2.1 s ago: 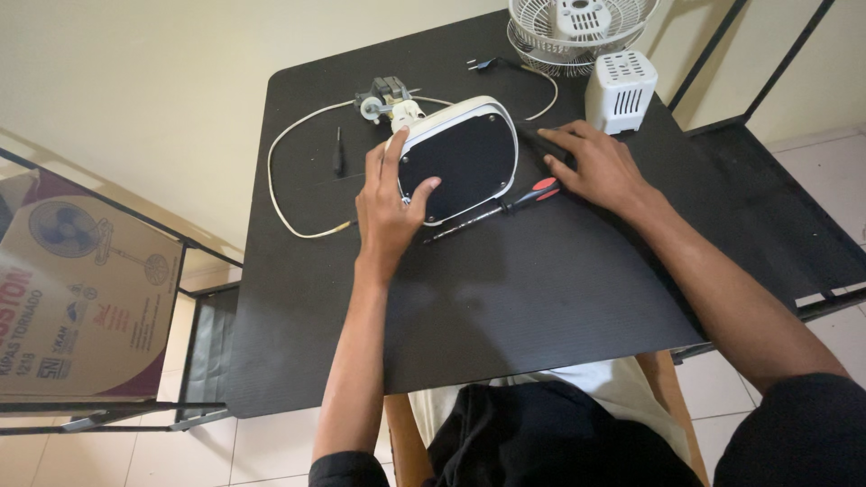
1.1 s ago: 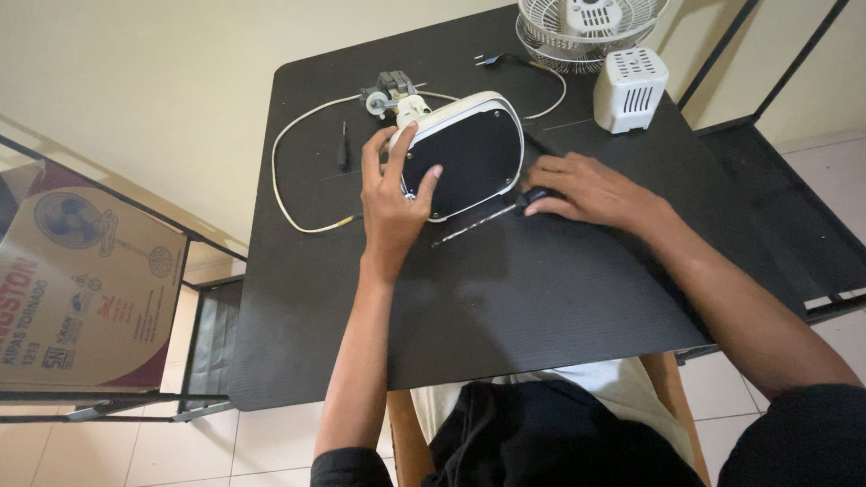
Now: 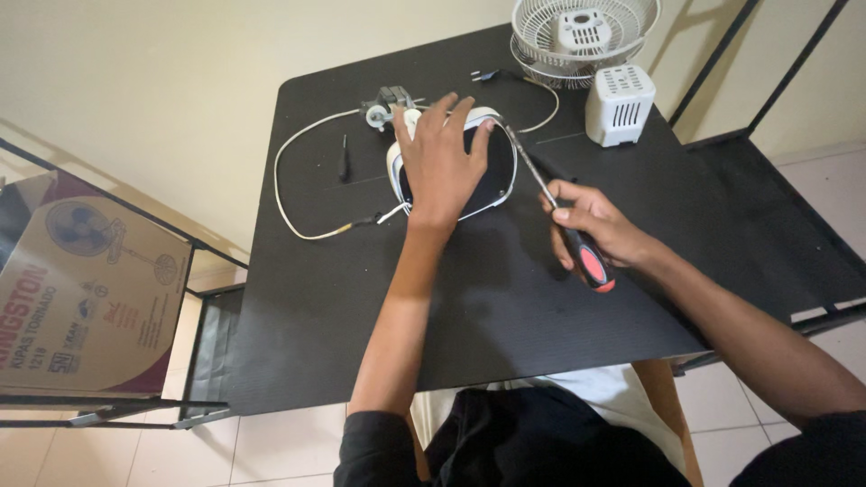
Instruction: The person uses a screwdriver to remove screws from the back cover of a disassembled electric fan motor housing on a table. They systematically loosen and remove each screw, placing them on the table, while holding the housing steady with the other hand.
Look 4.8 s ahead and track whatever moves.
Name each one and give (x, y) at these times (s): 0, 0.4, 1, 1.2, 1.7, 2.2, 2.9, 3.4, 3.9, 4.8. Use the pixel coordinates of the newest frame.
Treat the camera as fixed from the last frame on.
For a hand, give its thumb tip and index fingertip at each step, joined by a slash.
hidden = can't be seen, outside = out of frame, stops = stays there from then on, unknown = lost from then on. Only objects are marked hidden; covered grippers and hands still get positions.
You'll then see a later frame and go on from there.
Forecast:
long screwdriver with red and black handle: (560, 216) (559, 213) (552, 211) (552, 210) (551, 209) (549, 210) (552, 208) (552, 208) (553, 207) (536, 182)
left hand: (486, 127)/(467, 104) (484, 138)/(467, 96) (487, 150)/(469, 96) (487, 150)/(471, 97) (487, 153)/(469, 97) (486, 152)/(470, 96) (488, 153)/(470, 98) (485, 149)/(473, 96) (483, 147)/(473, 96) (473, 141)/(465, 95)
right hand: (553, 210)/(548, 211) (551, 201)/(547, 210) (546, 199)/(541, 209) (546, 198)/(540, 209) (544, 200)/(540, 208) (541, 202)/(538, 208) (548, 195)/(541, 205) (548, 195)/(541, 207) (548, 194)/(542, 207) (534, 170)/(517, 188)

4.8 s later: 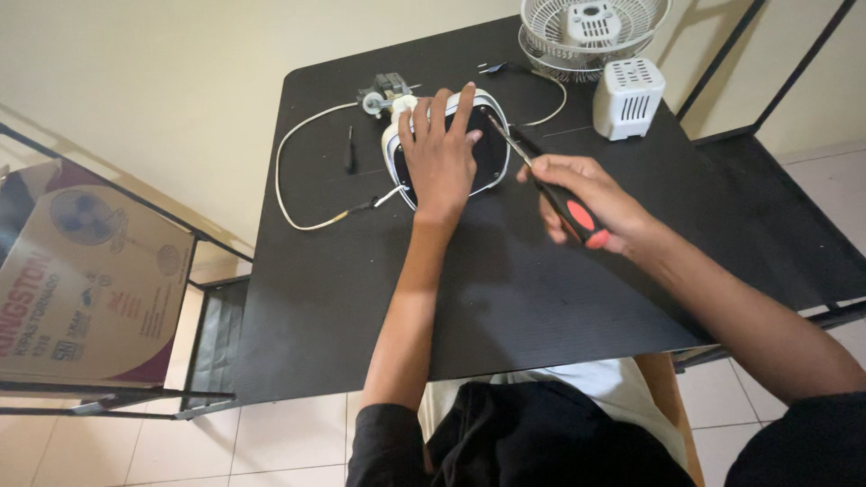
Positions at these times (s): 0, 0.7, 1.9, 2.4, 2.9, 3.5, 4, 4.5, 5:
long screwdriver with red and black handle: (540, 176) (548, 169) (548, 146) (540, 155) (542, 153) (552, 129) (551, 130) stops
right hand: (539, 163)/(521, 181) (529, 169)/(519, 170) (535, 161)/(532, 122) (525, 166)/(522, 163) (552, 188)/(539, 139) (552, 144)/(578, 118) (545, 142)/(569, 131) (540, 150)/(559, 117) (533, 151)/(557, 132)

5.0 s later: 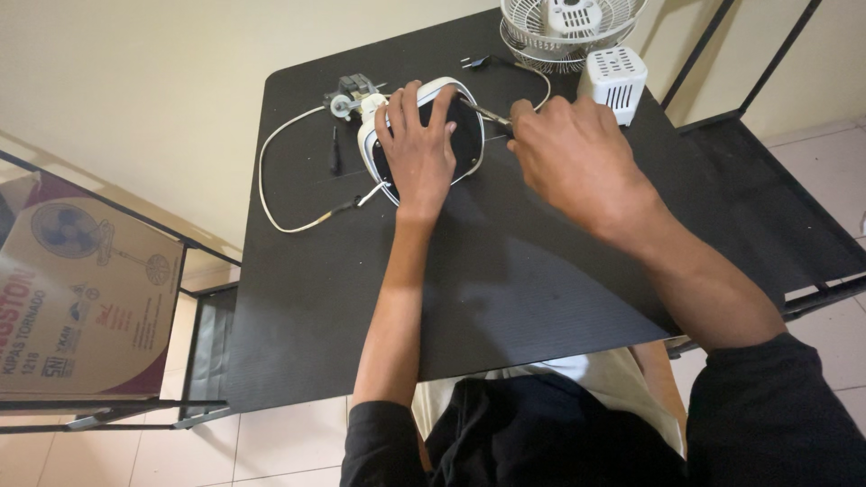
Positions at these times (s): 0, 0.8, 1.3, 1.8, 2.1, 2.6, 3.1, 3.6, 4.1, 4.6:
left hand: (449, 126)/(447, 87) (446, 130)/(430, 77) stops
right hand: (514, 147)/(537, 127) (502, 133)/(535, 135) (531, 138)/(540, 126) (538, 127)/(517, 97) (510, 120)/(552, 130) (515, 127)/(541, 103) (516, 123)/(552, 101) (520, 108)/(550, 108) (519, 108)/(556, 124) (515, 116)/(548, 127)

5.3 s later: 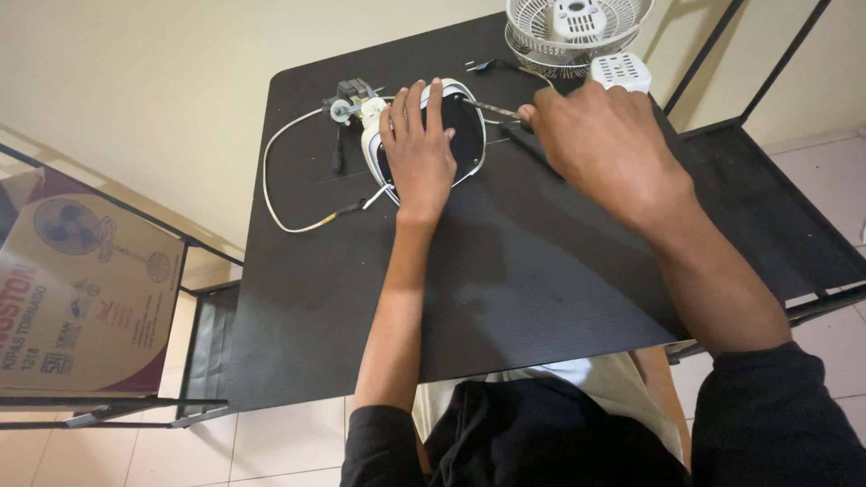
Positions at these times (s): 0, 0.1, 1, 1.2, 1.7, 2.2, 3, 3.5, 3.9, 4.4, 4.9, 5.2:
left hand: (450, 134)/(435, 84) (449, 134)/(434, 84) (451, 134)/(435, 83) (449, 133)/(434, 82) (450, 132)/(433, 82) (448, 141)/(433, 95) (450, 142)/(434, 96) (449, 142)/(434, 95) (448, 143)/(434, 97) (449, 141)/(435, 95) (446, 141)/(441, 96) (446, 138)/(448, 103)
right hand: (527, 117)/(557, 116) (529, 118)/(537, 84) (524, 132)/(524, 83) (519, 116)/(550, 113) (525, 135)/(529, 85) (523, 125)/(529, 78) (519, 132)/(518, 73) (527, 117)/(551, 123) (516, 121)/(541, 99) (534, 143)/(538, 100) (546, 130)/(553, 118) (557, 163)/(551, 138)

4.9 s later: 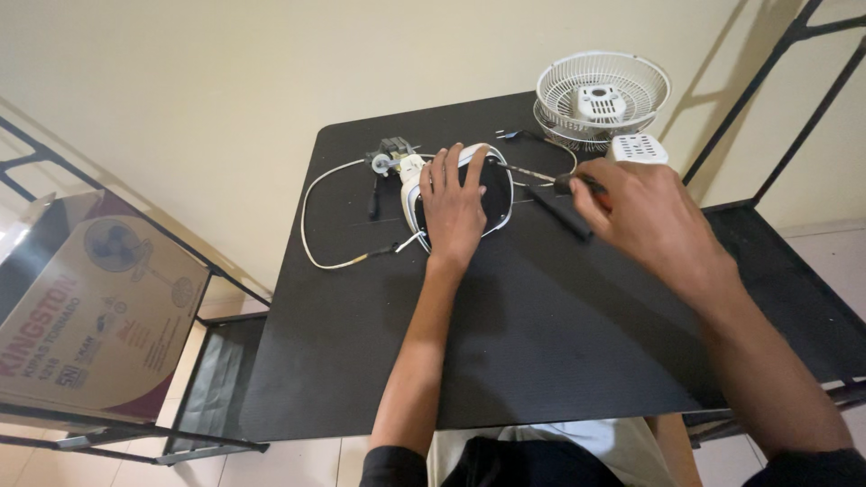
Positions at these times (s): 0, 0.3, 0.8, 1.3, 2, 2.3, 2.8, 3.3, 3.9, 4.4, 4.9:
long screwdriver with red and black handle: (563, 183) (573, 188) (577, 195) (550, 214) (595, 185) (592, 179) (588, 182) (582, 186) (579, 191) (558, 209) (580, 194)
right hand: (579, 191)/(585, 180) (587, 220)/(582, 197) (594, 219)/(601, 194) (572, 235)/(570, 206) (626, 184)/(635, 179) (620, 186)/(631, 175) (612, 190)/(624, 177) (596, 204)/(617, 186) (598, 203)/(607, 189) (577, 234)/(578, 223) (596, 217)/(601, 201)

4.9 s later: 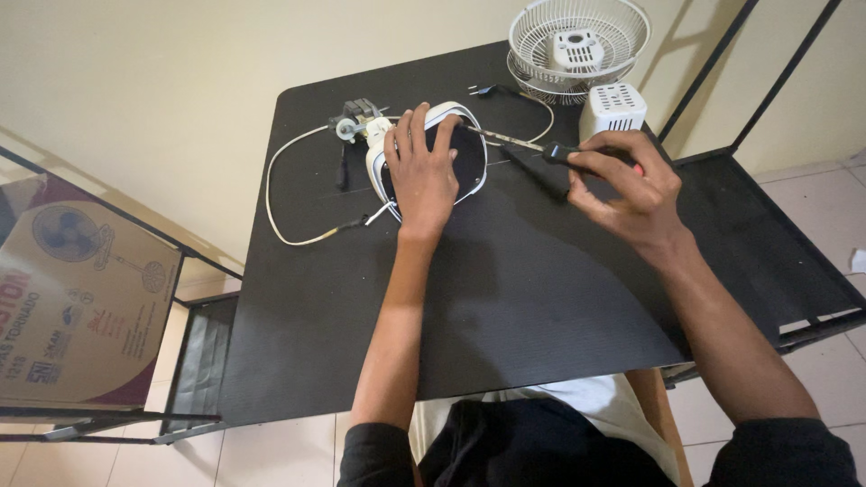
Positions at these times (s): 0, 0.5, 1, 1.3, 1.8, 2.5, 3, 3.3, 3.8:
long screwdriver with red and black handle: (553, 153) (552, 150) (543, 163) (545, 159) (548, 155) (550, 156) (542, 165) (548, 169) (538, 197)
left hand: (450, 153)/(453, 119) (450, 153)/(452, 118) (453, 152)/(456, 121) (452, 152)/(451, 118) (451, 151)/(451, 117) (450, 151)/(452, 117) (449, 151)/(455, 116) (448, 151)/(454, 114) (447, 154)/(450, 101)
right hand: (570, 176)/(574, 159) (572, 172)/(573, 155) (554, 195)/(563, 158) (563, 182)/(569, 150) (565, 173)/(572, 150) (565, 169)/(571, 147) (561, 185)/(566, 160) (570, 184)/(575, 160) (558, 206)/(553, 187)

